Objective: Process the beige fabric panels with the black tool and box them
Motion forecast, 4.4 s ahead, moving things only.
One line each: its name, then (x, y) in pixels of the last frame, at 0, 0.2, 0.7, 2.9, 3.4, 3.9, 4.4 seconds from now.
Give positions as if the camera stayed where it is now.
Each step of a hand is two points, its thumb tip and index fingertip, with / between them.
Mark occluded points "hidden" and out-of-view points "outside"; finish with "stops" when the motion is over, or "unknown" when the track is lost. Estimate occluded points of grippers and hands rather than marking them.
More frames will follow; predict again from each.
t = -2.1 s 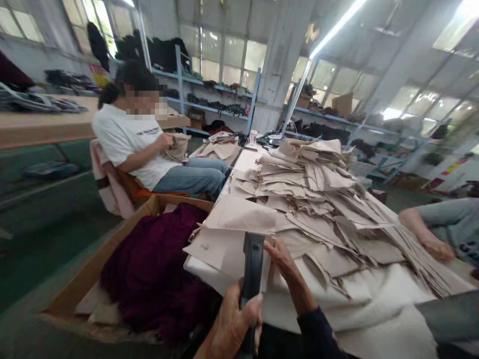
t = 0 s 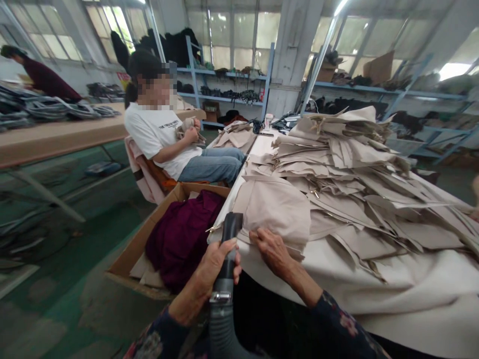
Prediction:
black handheld trimmer with hose: (229, 244) (228, 259) (212, 243) hidden (268, 203) (275, 201) (278, 208)
beige fabric panel with zipper: (268, 214) (271, 215) (272, 214) (275, 219) (278, 212) (268, 210) (257, 224)
left hand: (238, 240)/(237, 249) (238, 252)/(237, 264) (225, 245)/(220, 250) unknown
right hand: (257, 242)/(252, 240) (257, 242)/(252, 239) (259, 241)/(253, 240) (260, 256)/(252, 245) (260, 229)/(261, 214) (271, 222)/(273, 216) (270, 226)/(275, 228)

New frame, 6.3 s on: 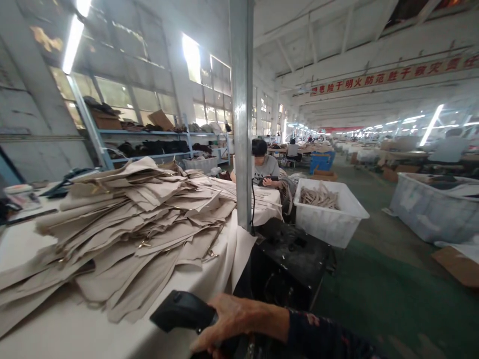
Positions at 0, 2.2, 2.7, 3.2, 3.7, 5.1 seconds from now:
black handheld trimmer with hose: (191, 313) (156, 273) (147, 308) (141, 298) (122, 332) (150, 309)
beige fabric panel with zipper: (123, 274) (84, 272) (58, 305) (56, 318) (49, 320) (28, 297)
right hand: outside/(206, 346) (149, 295)/(167, 290) (151, 336)/(159, 330) (138, 328)/(152, 323) outside (152, 335)/(158, 329)

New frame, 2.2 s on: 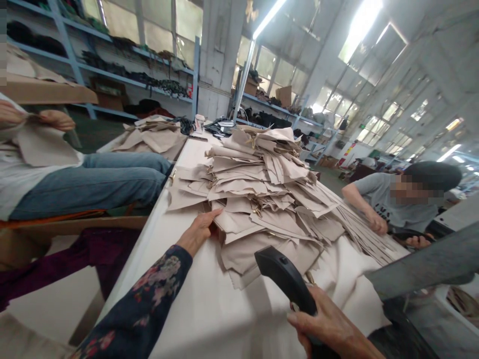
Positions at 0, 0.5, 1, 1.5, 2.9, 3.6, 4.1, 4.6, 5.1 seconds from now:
black handheld trimmer with hose: (288, 280) (269, 316) (272, 303) (263, 348) (278, 329) (239, 305) (222, 318) (230, 322) (210, 336)
beige fabric panel with zipper: (251, 234) (230, 253) (223, 258) (224, 260) (241, 252) (240, 268) (236, 273) (234, 271) (235, 278)
left hand: (219, 206)/(222, 211) (213, 263)/(210, 264) (211, 264)/(207, 271) (210, 264)/(197, 279) (209, 231)/(198, 211) (197, 258)/(196, 266) (191, 275)/(192, 277) (190, 273)/(191, 272) (196, 276)/(193, 276)
right hand: (286, 314)/(292, 314) outside (268, 348)/(279, 356) outside outside outside/(245, 355) outside/(224, 349) outside outside

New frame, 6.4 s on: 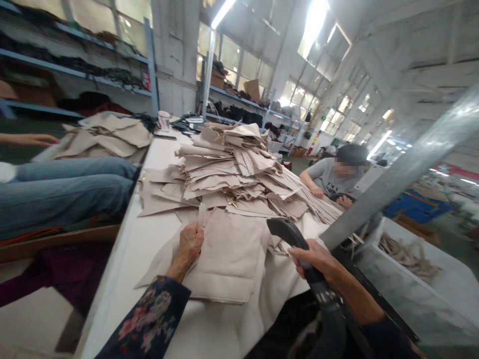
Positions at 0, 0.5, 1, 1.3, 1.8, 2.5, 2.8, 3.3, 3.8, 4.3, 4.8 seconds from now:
black handheld trimmer with hose: (292, 237) (211, 228) (244, 235) (279, 295) (274, 286) (212, 293) (210, 274) (212, 265) (220, 263) (192, 255) (268, 256)
beige fabric panel with zipper: (217, 257) (212, 265) (208, 259) (206, 258) (203, 260) (189, 263) (193, 274) (198, 276) (201, 275) (204, 289) (115, 190)
left hand: (205, 230)/(207, 232) (193, 229)/(198, 221) (182, 234)/(185, 229) (197, 323)/(202, 328) (214, 301)/(218, 307) (186, 295)/(186, 287) (176, 299)/(171, 280) (174, 304)/(170, 272) (169, 273)/(177, 262) (183, 285)/(187, 269) (126, 231)/(161, 206)
right hand: (285, 249)/(294, 263) (205, 244)/(215, 248) (245, 259)/(257, 267) (287, 335)/(297, 342) (275, 320)/(287, 331) (222, 339)/(229, 330) (214, 315)/(225, 306) (218, 300)/(228, 296) (225, 300)/(234, 295) (195, 294)/(207, 291) (272, 290)/(280, 294)

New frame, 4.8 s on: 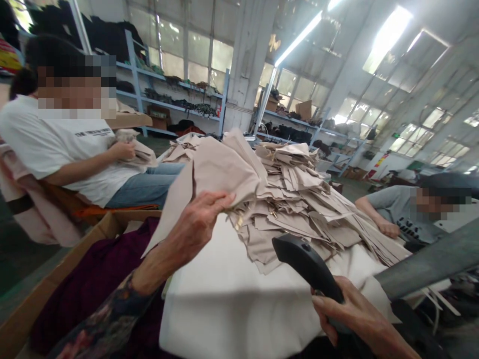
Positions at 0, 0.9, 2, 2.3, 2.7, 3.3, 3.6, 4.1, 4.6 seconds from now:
black handheld trimmer with hose: (309, 265) (282, 275) (283, 267) (274, 284) (238, 276) (238, 264) (232, 276) (279, 281) (276, 258)
beige fabric panel with zipper: (210, 184) (216, 248) (223, 248) (224, 249) (232, 246) (230, 243) (229, 244) (239, 232) (237, 235)
left hand: (217, 209)/(235, 199) (243, 288)/(254, 279) (240, 289)/(247, 281) (216, 253)/(209, 258) (217, 253)/(211, 262) (213, 252)/(206, 260) (209, 250)/(201, 255) (234, 243)/(227, 247) (237, 246)/(239, 254)
right hand: (310, 295)/(318, 306) (285, 302)/(295, 316) (285, 290)/(295, 298) (279, 318)/(287, 319) (240, 306)/(248, 307) (239, 290)/(247, 293) (239, 310)/(247, 309) (280, 314)/(287, 319) (268, 284)/(277, 283)

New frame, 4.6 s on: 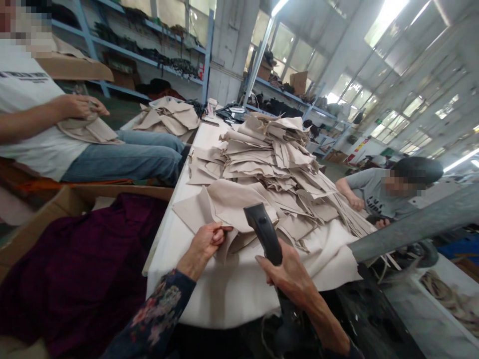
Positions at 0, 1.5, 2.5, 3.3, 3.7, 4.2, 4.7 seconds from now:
black handheld trimmer with hose: (266, 234) (298, 250) (291, 248) (293, 249) (289, 262) (243, 254) (246, 226)
beige fabric panel with zipper: (225, 211) (219, 234) (211, 241) (162, 143) (183, 234) (180, 238) (178, 237)
left hand: (225, 223)/(227, 230) (249, 236)/(241, 244) (234, 216)/(240, 213) (220, 158)/(219, 158) (207, 265)/(216, 258) (207, 272)/(218, 261) (209, 267)/(218, 261)
right hand: (257, 258)/(267, 257) (290, 274)/(297, 279) (289, 271)/(294, 275) (288, 270)/(294, 278) (286, 293)/(292, 296) (244, 282)/(249, 282) (244, 246)/(251, 251)

